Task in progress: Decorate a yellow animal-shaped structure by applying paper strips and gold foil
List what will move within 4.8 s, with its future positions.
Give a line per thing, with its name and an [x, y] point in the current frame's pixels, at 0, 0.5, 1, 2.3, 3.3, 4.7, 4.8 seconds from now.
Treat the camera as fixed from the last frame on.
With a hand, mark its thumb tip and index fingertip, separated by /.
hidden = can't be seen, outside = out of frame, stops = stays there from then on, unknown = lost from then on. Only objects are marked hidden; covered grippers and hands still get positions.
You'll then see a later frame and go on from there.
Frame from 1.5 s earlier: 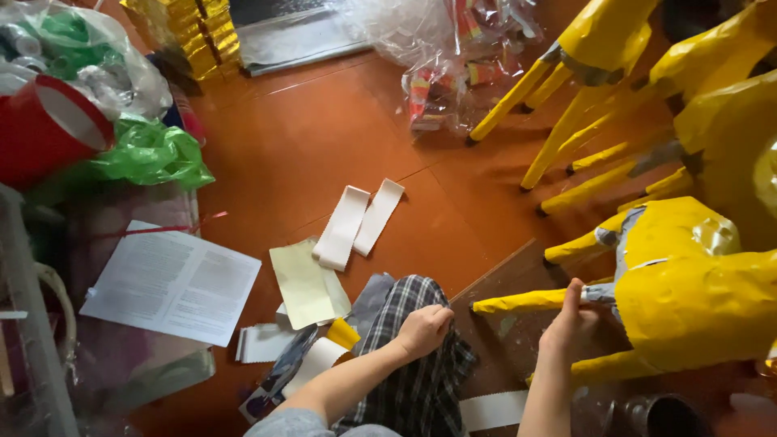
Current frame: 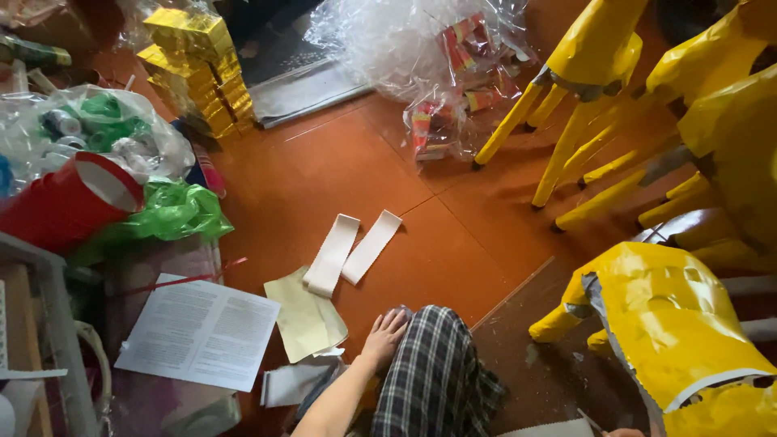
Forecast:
yellow paper-covered animal frame: hidden hidden [716, 390] [625, 269] [439, 230] stops
grey cloth: [399, 316] [400, 318] [399, 320] [460, 319] [482, 330] stops
left hand: [407, 342]/[413, 320] [402, 339]/[409, 322] [394, 333]/[394, 326] [398, 305]/[388, 285] [413, 308]/[400, 294] [376, 353]/[377, 348] [381, 361]/[382, 355]

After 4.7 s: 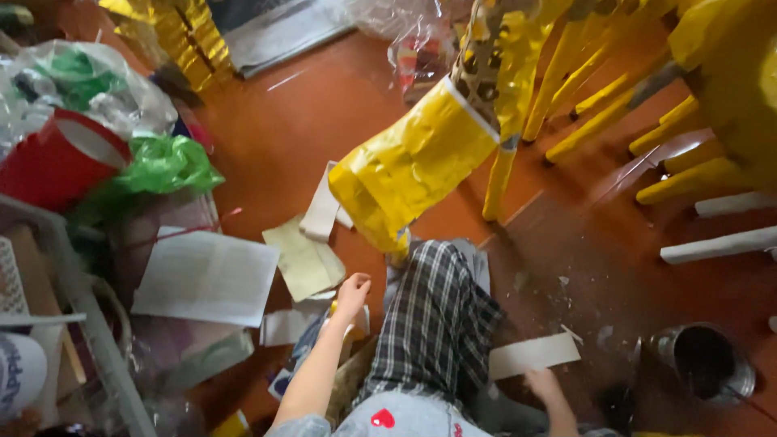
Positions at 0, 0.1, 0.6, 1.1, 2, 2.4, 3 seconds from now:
white paper strip: [534, 354] [534, 354] [534, 346] [530, 346] [519, 350] [546, 355] [553, 363]
left hand: [369, 281]/[371, 277] [375, 288]/[376, 284] [331, 302]/[330, 299] [333, 270]/[328, 259] [503, 368]/[512, 364] [443, 308]/[448, 307] [299, 263]/[302, 251]
right hand: [525, 365]/[526, 377] [510, 367]/[515, 376] [509, 367]/[513, 372] [509, 370]/[513, 366] [567, 353]/[583, 351] [584, 340]/[613, 337] [619, 406]/[622, 410]

